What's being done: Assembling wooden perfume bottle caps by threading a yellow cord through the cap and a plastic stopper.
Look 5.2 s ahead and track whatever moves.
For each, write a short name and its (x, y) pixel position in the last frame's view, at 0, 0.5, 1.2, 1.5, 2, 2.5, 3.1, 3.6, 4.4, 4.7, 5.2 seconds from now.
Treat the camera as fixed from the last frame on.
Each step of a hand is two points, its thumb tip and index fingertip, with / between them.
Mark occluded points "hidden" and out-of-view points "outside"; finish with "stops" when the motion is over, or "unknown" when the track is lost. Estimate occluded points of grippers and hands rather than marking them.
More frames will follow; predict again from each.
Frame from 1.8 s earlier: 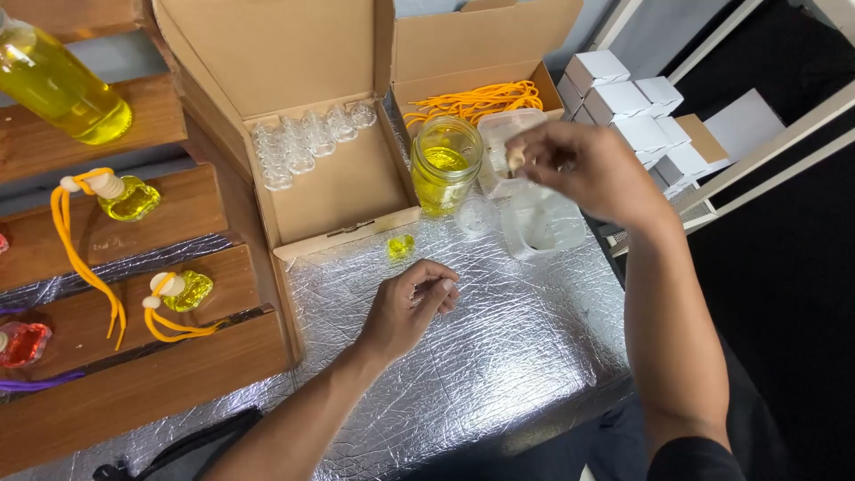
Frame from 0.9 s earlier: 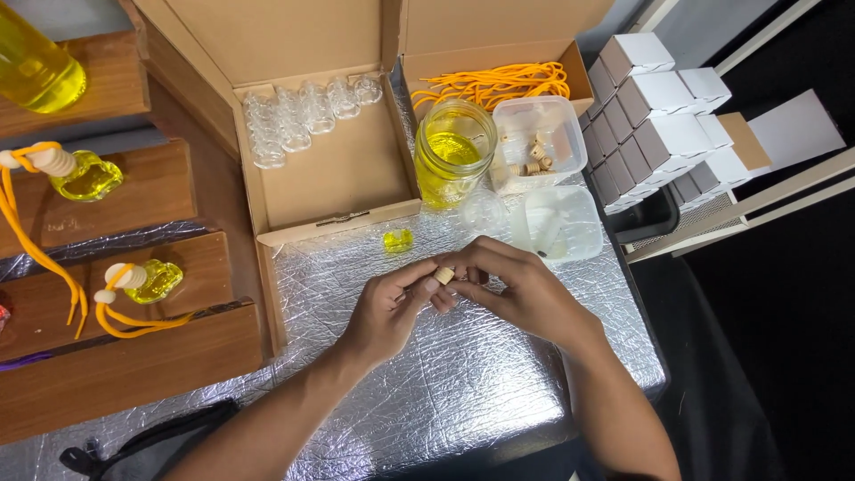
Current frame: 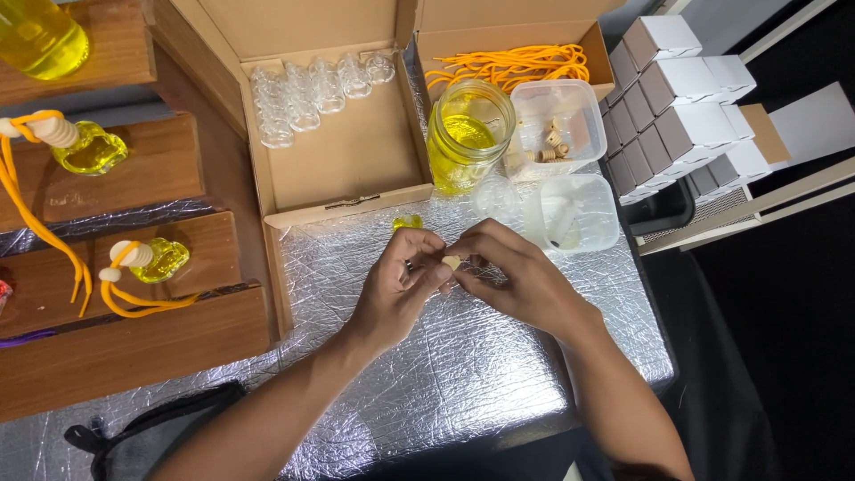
small wooden bottle cap: (452, 263) (452, 266) (456, 257) (452, 256) (449, 272) (450, 276) (453, 278) (458, 283) (454, 282) (446, 280) (426, 260)
yellow-orange cord: hidden hidden hidden hidden hidden hidden hidden hidden (562, 98) (505, 255) (511, 234)
left hand: (442, 271)/(438, 250) (438, 271)/(438, 247) (440, 269)/(432, 240) (431, 268)/(422, 247) (431, 272)/(435, 254) (437, 274)/(440, 250) (448, 286)/(456, 272) (452, 292)/(463, 283) (448, 287)/(461, 271) (442, 280)/(458, 270) (418, 260)/(444, 249)
right hand: (448, 276)/(441, 256) (451, 275)/(442, 257) (456, 266)/(446, 247) (455, 262)/(442, 241) (448, 280)/(435, 257) (451, 279)/(436, 260) (524, 38)/(526, 42) (498, 76)/(488, 69) (565, 124)/(559, 112) (499, 360)/(482, 358) (439, 276)/(436, 266)

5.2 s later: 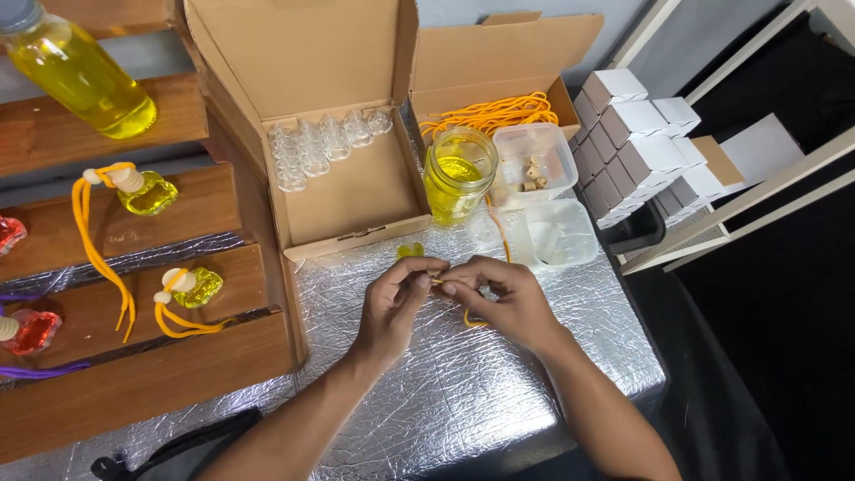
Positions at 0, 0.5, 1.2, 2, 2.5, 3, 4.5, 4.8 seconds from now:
left hand: (426, 277)/(447, 267) (431, 275)/(440, 261) (439, 281)/(440, 260) (440, 282)/(440, 262) (444, 280)/(443, 263) (442, 282)/(439, 266) (430, 277)/(421, 265) (422, 279)/(417, 265)
right hand: (445, 290)/(442, 281) (447, 287)/(451, 289) (450, 270)/(441, 263) (450, 265)/(440, 257) (450, 266)/(444, 256) (445, 268)/(441, 260) (435, 290)/(429, 261) (447, 277)/(440, 257)

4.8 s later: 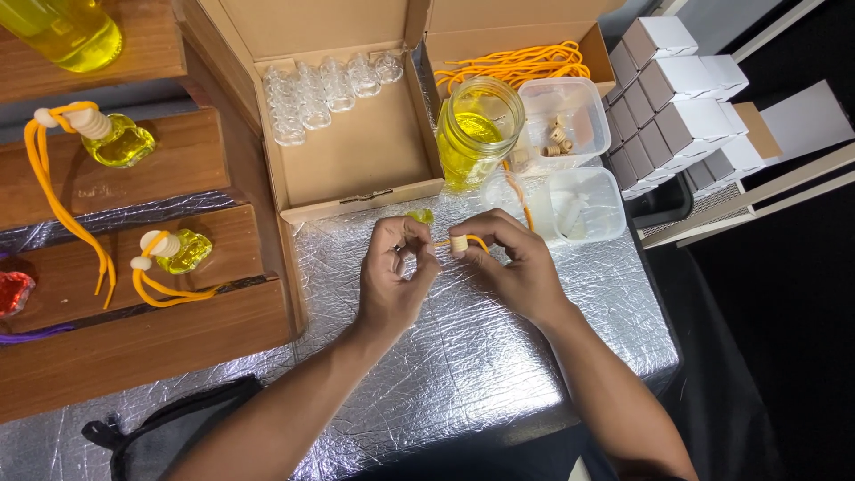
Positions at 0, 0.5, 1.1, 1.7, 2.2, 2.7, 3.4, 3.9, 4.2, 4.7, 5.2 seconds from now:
small wooden bottle cap: (458, 244) (466, 233) (462, 241) (474, 231) (479, 228) (468, 238) (481, 227) (475, 232) (473, 234) (483, 226) (475, 246)
yellow-orange cord: (526, 219) (485, 238) (479, 242) (491, 234) (495, 231) (484, 239) (499, 230) (494, 235) (491, 236) (501, 229) (492, 242)
left hand: (431, 251)/(427, 235) (439, 263)/(453, 231) (440, 248)/(450, 233) (444, 261)/(461, 229) (447, 267)/(465, 223) (452, 252)/(456, 231) (452, 272)/(466, 226) (448, 254)/(466, 224) (453, 258)/(461, 229) (451, 280)/(467, 227) (450, 267)/(444, 199)
right hand: (459, 250)/(453, 228) (464, 242)/(465, 219) (460, 249)/(456, 225) (470, 239)/(468, 214) (472, 237)/(473, 212) (465, 246)/(461, 222) (474, 235)/(476, 210) (468, 240)/(469, 214) (468, 244)/(466, 219) (476, 234)/(478, 209) (465, 254)/(467, 228)

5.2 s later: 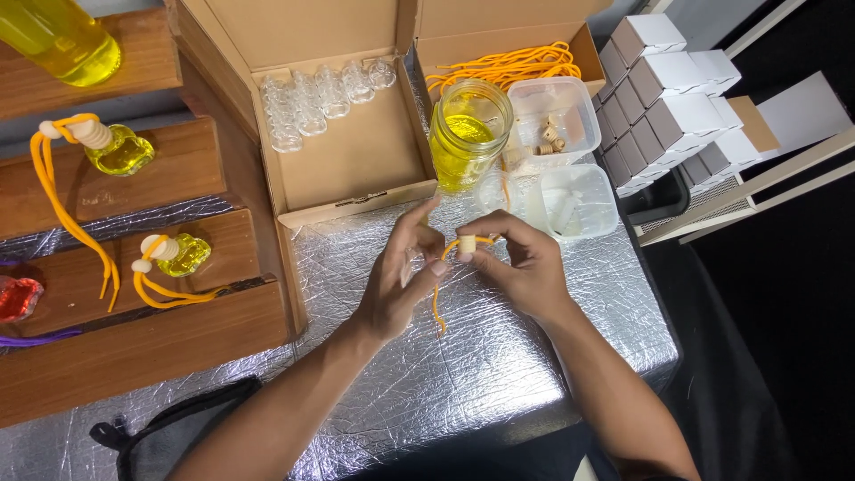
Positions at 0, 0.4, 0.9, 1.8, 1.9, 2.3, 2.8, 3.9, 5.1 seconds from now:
small wooden bottle cap: (468, 244) (475, 238) (471, 222) (453, 234) (454, 235) (462, 228) (464, 227) (459, 239) (483, 217)
yellow-orange cord: (484, 240) (479, 275) (462, 269) (451, 270) (450, 271) (457, 267) (458, 265) (446, 275) (472, 281)
left hand: (442, 265)/(436, 200) (466, 298)/(490, 280) (417, 241)/(465, 276) (435, 243)/(442, 228) (433, 242)/(445, 228) (435, 249)/(450, 223) (438, 258)/(452, 225) (447, 248)/(458, 226) (468, 335)/(463, 341)
right hand: (458, 253)/(459, 227) (469, 248)/(473, 219) (462, 237)/(471, 206) (451, 245)/(447, 218) (450, 246)/(448, 217) (457, 239)/(457, 214) (460, 239)/(461, 213) (451, 254)/(450, 227) (476, 226)/(475, 205)

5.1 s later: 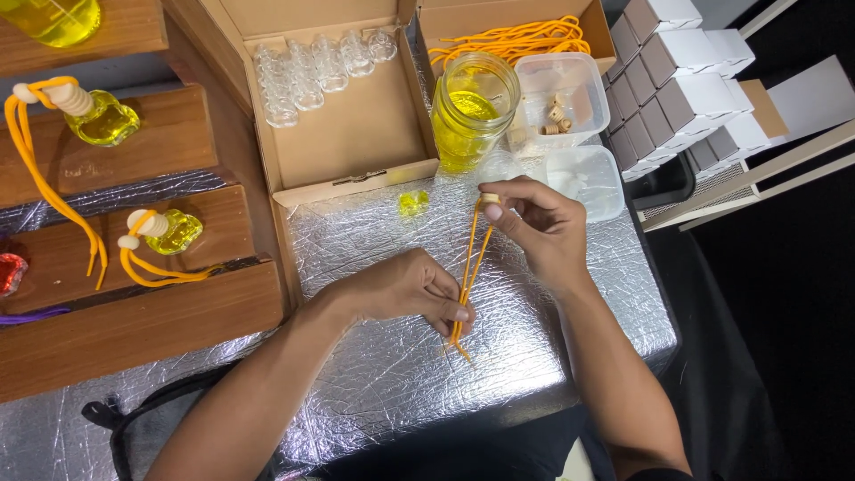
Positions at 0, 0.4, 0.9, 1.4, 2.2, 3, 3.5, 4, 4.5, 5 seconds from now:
small wooden bottle cap: (489, 199) (487, 197) (467, 213) (460, 216) (465, 212) (468, 212) (451, 245) (471, 219) (475, 211) (482, 202)
yellow-orange cord: (476, 265) (475, 265) (468, 267) (465, 265) (473, 262) (477, 261) (464, 279) (456, 267) (474, 267) (473, 268)
left hand: (471, 320)/(465, 326) (466, 338)/(462, 340) (440, 226)/(448, 220) (442, 232)/(450, 212) (446, 238)/(456, 210) (444, 240)/(457, 208) (442, 230)/(462, 191) (455, 244)/(469, 211) (476, 295)/(487, 295) (469, 320)/(472, 319)
right hand: (481, 208)/(481, 186) (478, 205)/(481, 182) (463, 225)/(461, 197) (454, 227)/(454, 200) (459, 221)/(461, 196) (462, 224)/(464, 196) (444, 252)/(439, 229) (462, 235)/(465, 206) (469, 224)/(471, 199) (472, 212)/(474, 187)

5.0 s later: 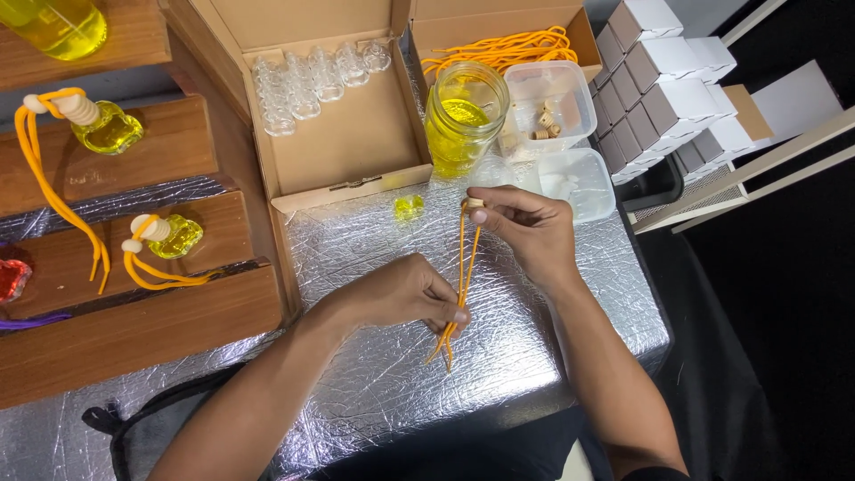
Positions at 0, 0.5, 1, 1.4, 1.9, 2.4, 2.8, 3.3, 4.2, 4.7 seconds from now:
small wooden bottle cap: (474, 203) (476, 200) (462, 210) (451, 221) (454, 219) (451, 230) (467, 224) (475, 203) (468, 206) (461, 213)
yellow-orange cord: (468, 267) (466, 269) (469, 271) (468, 269) (470, 270) (469, 274) (448, 277) (468, 271) (464, 281) (461, 289)
left hand: (464, 318)/(468, 318) (455, 367)/(455, 356) (471, 311)/(446, 316) (434, 224)/(441, 214) (438, 227)/(451, 218) (430, 220)/(445, 204) (450, 249)/(469, 212) (475, 334)/(473, 339) (460, 385)/(466, 369) (453, 394)/(463, 388)
right hand: (465, 213)/(467, 189) (470, 210)/(476, 184) (454, 222)/(458, 196) (446, 233)/(447, 204) (451, 232)/(451, 203) (447, 242)/(447, 214) (464, 236)/(464, 210) (471, 212)/(472, 190) (464, 215)/(465, 194) (462, 227)/(460, 204)

